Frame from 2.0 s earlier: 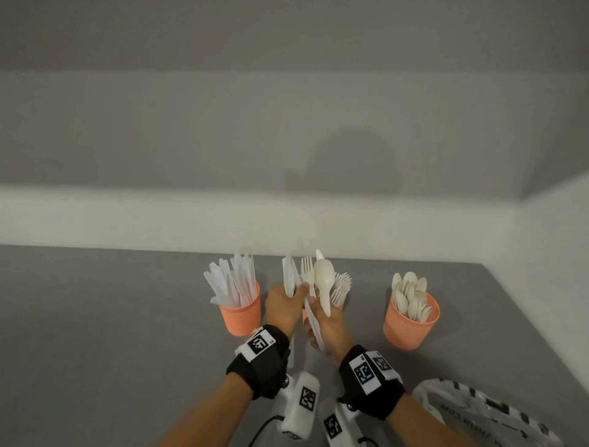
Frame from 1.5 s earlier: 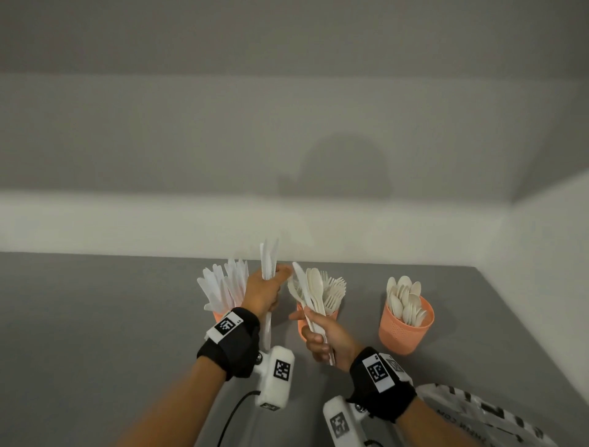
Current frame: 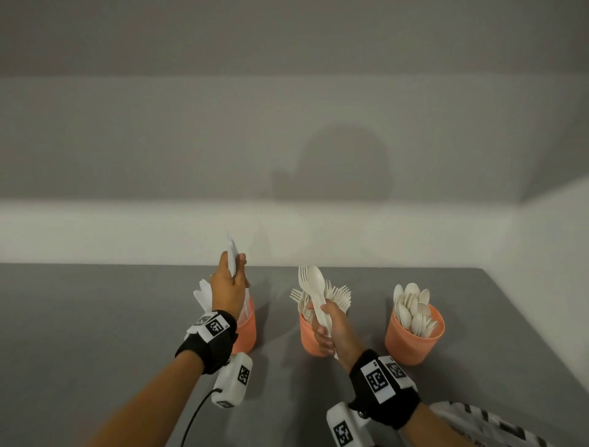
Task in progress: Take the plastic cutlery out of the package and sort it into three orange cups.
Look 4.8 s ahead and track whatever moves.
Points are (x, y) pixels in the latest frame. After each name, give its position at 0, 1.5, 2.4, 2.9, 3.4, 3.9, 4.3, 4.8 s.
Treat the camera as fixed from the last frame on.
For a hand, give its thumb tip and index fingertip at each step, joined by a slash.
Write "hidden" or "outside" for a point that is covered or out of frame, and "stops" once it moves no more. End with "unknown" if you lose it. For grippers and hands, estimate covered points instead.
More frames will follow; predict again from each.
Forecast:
bunch of white plastic cutlery: (318, 300) (327, 300) (442, 290) hidden hidden hidden hidden hidden
printed plastic bag: (488, 429) (488, 429) (488, 429) (488, 429) (488, 429) (488, 429) outside outside
left hand: (240, 254)/(243, 261) (310, 285)/(318, 286) (312, 275)/(326, 258) (339, 288)/(327, 276) (356, 315)/(326, 281) (423, 349)/(413, 330) outside/(448, 440) outside/(448, 433)
right hand: (323, 305)/(316, 319) (325, 304)/(317, 305) (434, 299)/(430, 286) (427, 298)/(417, 285) (397, 304)/(414, 282) (453, 354)/(460, 369) outside/(474, 446) outside

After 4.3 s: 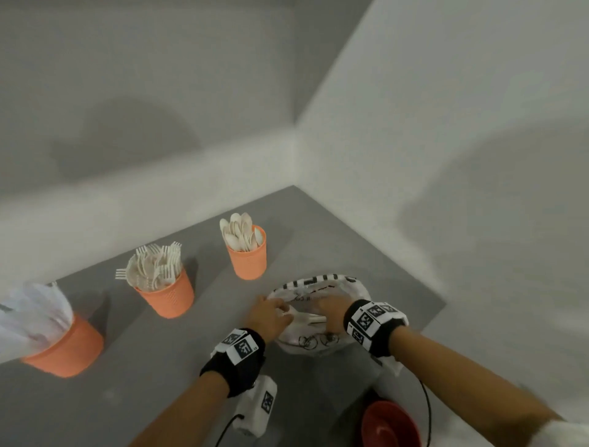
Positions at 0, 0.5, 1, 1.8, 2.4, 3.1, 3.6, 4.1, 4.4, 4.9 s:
printed plastic bag: (315, 313) (319, 314) (324, 306) (326, 272) stops
bunch of white plastic cutlery: (308, 318) (297, 322) (310, 297) (273, 233) (161, 248) (140, 273) (135, 263) (135, 262) (136, 269) (138, 267)
left hand: (291, 315)/(288, 308) (281, 327)/(285, 303) (273, 301)/(280, 298) (232, 276)/(249, 280) (137, 273)/(181, 274) (148, 252)/(149, 260) (120, 230)/(102, 229) (105, 234)/(115, 236) (90, 244)/(100, 244) (65, 236)/(85, 237)
right hand: (317, 325)/(304, 301) (310, 329)/(312, 326) (312, 308)/(308, 294) (249, 221)/(257, 232) (142, 258)/(141, 261) (122, 291)/(139, 289) (119, 278)/(139, 286) (121, 263)/(113, 284) (121, 264)/(116, 289) (123, 258)/(120, 285)

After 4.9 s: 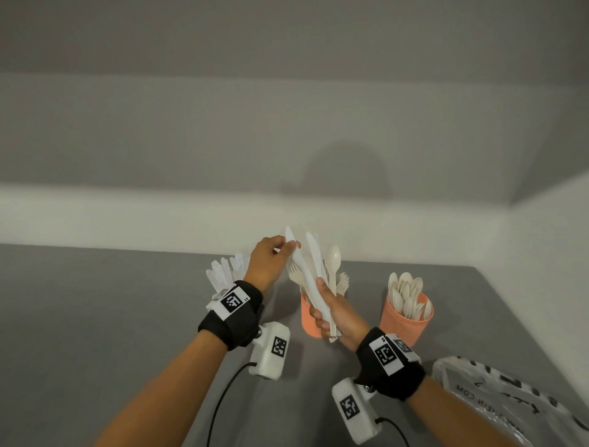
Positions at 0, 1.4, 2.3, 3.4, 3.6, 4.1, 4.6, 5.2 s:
bunch of white plastic cutlery: (322, 286) (302, 278) (310, 295) (305, 287) (307, 285) (307, 288) (305, 291) (319, 291)
bunch of white plastic knives: hidden hidden (303, 278) (235, 273) (236, 268) hidden hidden hidden
left hand: (290, 238)/(298, 244) (225, 264)/(223, 237) (291, 260)/(300, 266) (229, 253)/(231, 230) (226, 247)/(228, 228) (235, 297)/(244, 281) (287, 270)/(286, 267) (276, 260)/(278, 258)
right hand: (318, 274)/(302, 292) (294, 275)/(279, 283) (304, 289)/(278, 299) (300, 285)/(289, 293) (303, 285)/(290, 293) (304, 279)/(285, 292) (304, 279)/(285, 291) (323, 277)/(303, 293)

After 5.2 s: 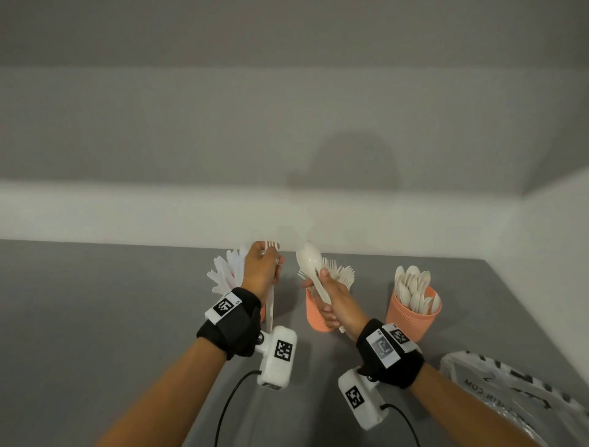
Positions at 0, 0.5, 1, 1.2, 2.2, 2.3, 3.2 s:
bunch of white plastic cutlery: (318, 281) (342, 285) (440, 256) (468, 252) hidden hidden hidden
white plastic forks: (271, 286) (339, 293) (329, 236) (316, 232) hidden hidden hidden
left hand: (274, 250)/(277, 248) (336, 263)/(329, 265) (329, 218)/(341, 217) (309, 205)/(313, 202) (323, 263)/(325, 253) (340, 269)/(328, 261) (361, 295)/(344, 261)
right hand: (322, 267)/(302, 283) (337, 282)/(330, 290) (443, 238)/(436, 239) (475, 235)/(468, 235) (436, 280)/(424, 272) (431, 285)/(419, 279) (391, 287)/(399, 268)

